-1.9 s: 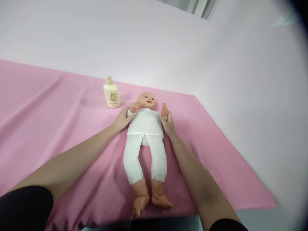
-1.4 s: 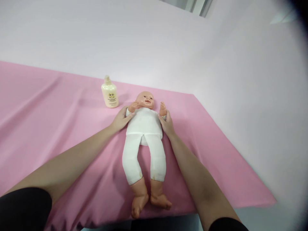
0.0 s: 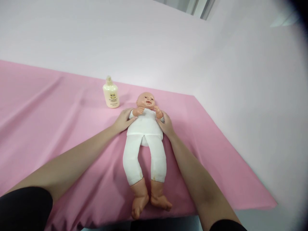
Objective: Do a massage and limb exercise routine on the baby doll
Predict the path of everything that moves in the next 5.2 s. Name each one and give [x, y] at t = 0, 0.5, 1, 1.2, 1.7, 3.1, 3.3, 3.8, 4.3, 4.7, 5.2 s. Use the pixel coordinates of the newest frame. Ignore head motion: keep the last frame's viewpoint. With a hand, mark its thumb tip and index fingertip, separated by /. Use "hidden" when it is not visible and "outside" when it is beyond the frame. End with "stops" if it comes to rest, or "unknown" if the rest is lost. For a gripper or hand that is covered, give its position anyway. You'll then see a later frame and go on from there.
left hand: [138, 117]/[137, 112] [135, 112]/[133, 110] [130, 108]/[128, 109] [130, 108]/[129, 109] [138, 116]/[136, 111] [137, 115]/[136, 110] [137, 115]/[136, 110] [137, 115]/[136, 110] [137, 115]/[136, 110] [138, 116]/[137, 111] [139, 118]/[140, 110]
right hand: [156, 118]/[157, 111] [158, 116]/[160, 111] [162, 114]/[163, 111] [161, 114]/[163, 112] [156, 119]/[157, 112] [157, 118]/[158, 112] [157, 118]/[157, 112] [157, 118]/[158, 112] [157, 118]/[158, 112] [156, 119]/[156, 112] [156, 121]/[154, 113]

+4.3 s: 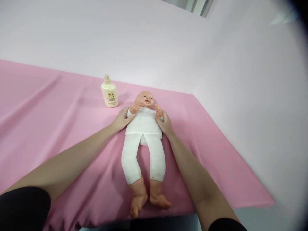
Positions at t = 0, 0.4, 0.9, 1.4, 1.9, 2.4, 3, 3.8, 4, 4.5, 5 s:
left hand: [136, 114]/[134, 109] [137, 115]/[136, 110] [138, 117]/[139, 109] [137, 115]/[137, 109] [121, 103]/[122, 106] [132, 112]/[132, 107] [134, 116]/[137, 108] stops
right hand: [156, 117]/[157, 111] [155, 118]/[156, 111] [155, 120]/[153, 112] [156, 118]/[156, 111] [170, 111]/[176, 104] [160, 115]/[162, 110] [156, 118]/[155, 111] stops

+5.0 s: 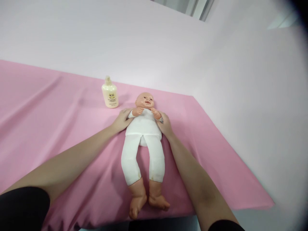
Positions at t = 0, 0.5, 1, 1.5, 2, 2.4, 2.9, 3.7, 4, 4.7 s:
left hand: [135, 117]/[137, 110] [135, 115]/[136, 108] [119, 105]/[117, 103] [126, 107]/[123, 99] [135, 114]/[135, 106] [118, 104]/[114, 101] [130, 110]/[129, 103] [133, 112]/[132, 104] [118, 105]/[116, 104] [135, 116]/[137, 109]
right hand: [155, 119]/[155, 112] [156, 118]/[157, 112] [170, 113]/[178, 107] [163, 114]/[170, 104] [156, 117]/[159, 107] [170, 114]/[180, 107] [159, 118]/[162, 107] [161, 115]/[167, 106] [170, 115]/[177, 109] [159, 121]/[153, 112]

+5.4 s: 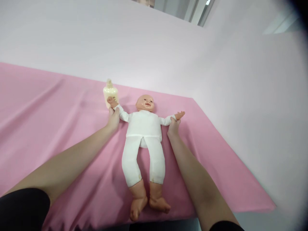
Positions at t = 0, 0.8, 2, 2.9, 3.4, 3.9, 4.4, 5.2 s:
left hand: [118, 106]/[116, 106] [135, 117]/[135, 109] [131, 112]/[130, 109] stops
right hand: [171, 118]/[179, 111] [159, 122]/[156, 113] [162, 118]/[165, 113] stops

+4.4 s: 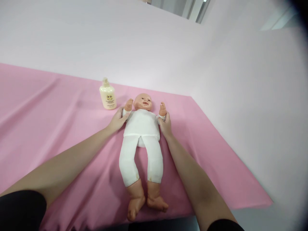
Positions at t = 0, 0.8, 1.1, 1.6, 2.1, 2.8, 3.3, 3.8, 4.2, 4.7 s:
left hand: [130, 112]/[128, 109] [131, 112]/[128, 110] [131, 112]/[128, 109] [135, 117]/[134, 111] [133, 114]/[132, 109] [131, 113]/[130, 109] [134, 117]/[134, 110] stops
right hand: [159, 117]/[161, 112] [159, 117]/[161, 112] [159, 117]/[161, 112] [156, 119]/[156, 112] [157, 118]/[158, 112] [161, 116]/[164, 110] [156, 120]/[154, 112] stops

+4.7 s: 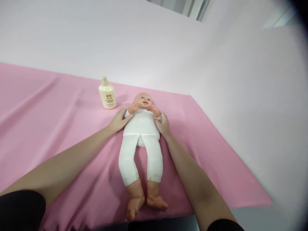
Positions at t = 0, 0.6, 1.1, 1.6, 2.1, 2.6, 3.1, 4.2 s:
left hand: [133, 115]/[132, 108] [133, 115]/[131, 108] [133, 115]/[132, 108] [133, 115]/[131, 108] [133, 115]/[131, 108] [133, 115]/[132, 109] [133, 115]/[132, 109] [127, 109]/[126, 107]
right hand: [156, 119]/[155, 111] [156, 119]/[155, 111] [156, 119]/[155, 111] [156, 119]/[155, 111] [155, 119]/[155, 111] [155, 119]/[155, 111] [156, 119]/[155, 111] [159, 116]/[162, 110]

